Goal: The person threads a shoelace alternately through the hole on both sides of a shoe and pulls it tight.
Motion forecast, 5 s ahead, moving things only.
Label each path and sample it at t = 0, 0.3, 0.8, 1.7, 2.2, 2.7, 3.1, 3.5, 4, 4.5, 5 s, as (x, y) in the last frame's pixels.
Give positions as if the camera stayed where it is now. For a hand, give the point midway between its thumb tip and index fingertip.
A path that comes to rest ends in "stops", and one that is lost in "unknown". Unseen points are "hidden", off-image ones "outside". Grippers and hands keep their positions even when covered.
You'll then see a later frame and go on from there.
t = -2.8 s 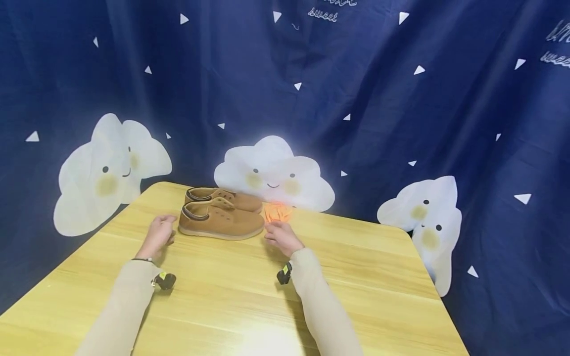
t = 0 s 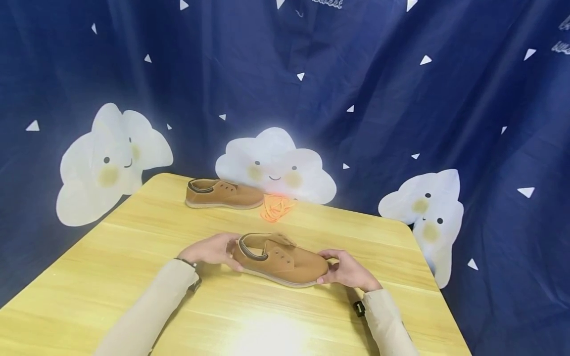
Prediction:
orange shoelace: (277, 209) (277, 209) (277, 209) (277, 209) (277, 209) (277, 209) (277, 209) (275, 209) (276, 208) (281, 210) (292, 205)
right hand: (316, 270) (317, 271) (316, 270) (315, 274) (319, 262) (299, 214) (280, 216) (275, 221) (280, 209) (296, 211) (300, 181)

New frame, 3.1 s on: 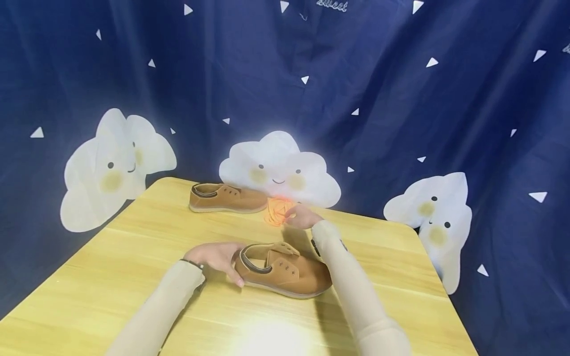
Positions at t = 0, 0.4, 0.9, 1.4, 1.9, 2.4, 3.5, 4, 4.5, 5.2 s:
orange shoelace: (280, 213) (279, 213) (281, 212) (286, 214) (297, 210) (296, 193) (303, 246) (303, 260) (303, 253) (293, 268)
left hand: (251, 272) (251, 273) (251, 273) (250, 272) (242, 258) (246, 233) (279, 247) (289, 255) (280, 250) (288, 252)
right hand: (284, 220) (279, 225) (284, 212) (300, 215) (304, 185) (311, 155) (318, 253) (299, 262) (310, 262) (293, 260)

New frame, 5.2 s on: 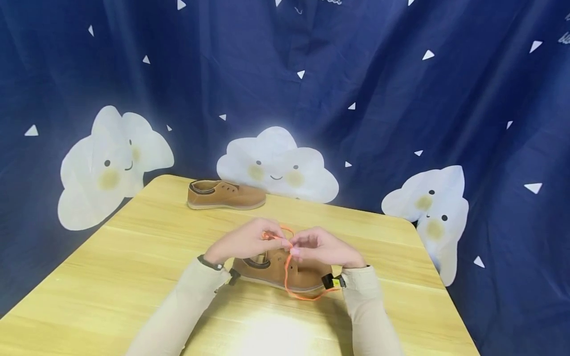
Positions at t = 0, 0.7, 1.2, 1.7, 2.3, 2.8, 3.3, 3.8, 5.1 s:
orange shoelace: (289, 263) (309, 262) (311, 259) (307, 278) (299, 286) (300, 294) (296, 299) (293, 295) (289, 288)
left hand: (284, 247) (272, 237) (259, 229) (261, 234) (274, 250) (286, 248) (291, 251) (295, 256) (296, 249)
right hand: (290, 255) (301, 251) (318, 268) (311, 271) (291, 270) (290, 275) (292, 286) (289, 282) (295, 270)

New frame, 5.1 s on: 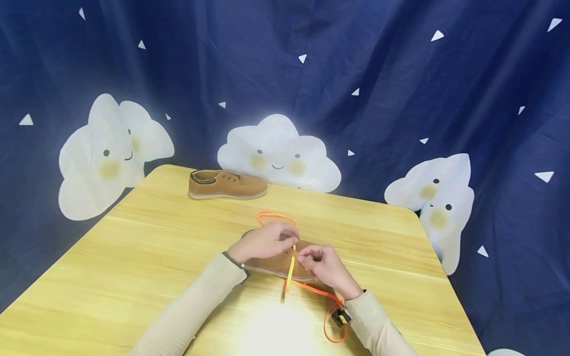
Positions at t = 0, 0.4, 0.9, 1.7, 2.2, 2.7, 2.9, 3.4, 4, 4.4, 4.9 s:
orange shoelace: (290, 279) (291, 280) (291, 279) (291, 277) (291, 278) (292, 278) (292, 278) (291, 277) (291, 276) (290, 275) (293, 267)
left hand: (297, 240) (298, 238) (291, 234) (291, 236) (289, 236) (291, 233) (292, 235) (292, 234) (294, 236) (283, 248) (281, 251)
right hand: (296, 261) (294, 252) (293, 247) (300, 249) (296, 249) (292, 245) (292, 243) (297, 240) (295, 232) (296, 226) (301, 208)

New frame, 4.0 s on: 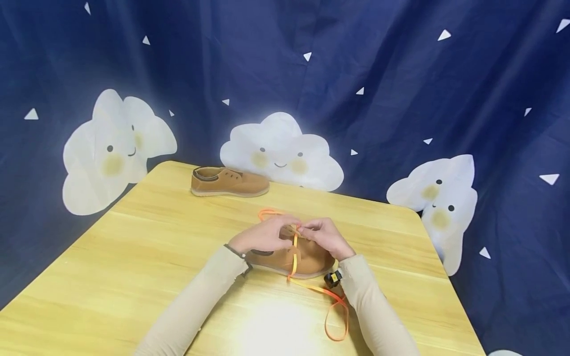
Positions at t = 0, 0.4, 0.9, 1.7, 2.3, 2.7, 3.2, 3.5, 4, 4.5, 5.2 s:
orange shoelace: (293, 275) (292, 273) (295, 266) (295, 251) (294, 251) (295, 253) (294, 254) (294, 256) (294, 261) (295, 266) (295, 287)
left hand: (297, 235) (286, 247) (284, 249) (282, 249) (284, 247) (290, 232) (285, 242) (285, 247) stops
right hand: (297, 231) (298, 225) (303, 207) (317, 177) (327, 192) (326, 203) (317, 211) (306, 228) (296, 254) (300, 259) (294, 255)

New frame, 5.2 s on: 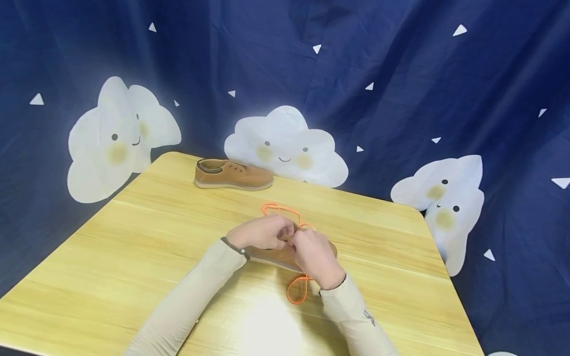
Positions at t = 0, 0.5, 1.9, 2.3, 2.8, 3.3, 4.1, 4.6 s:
orange shoelace: (298, 283) (299, 283) (299, 258) (298, 257) (297, 249) stops
left hand: (286, 243) (286, 243) (292, 239) (293, 236) (295, 216) (297, 200) (265, 205) (267, 207)
right hand: (298, 251) (300, 248) (317, 259) (316, 259) (316, 255) (316, 256) (316, 255) (314, 252)

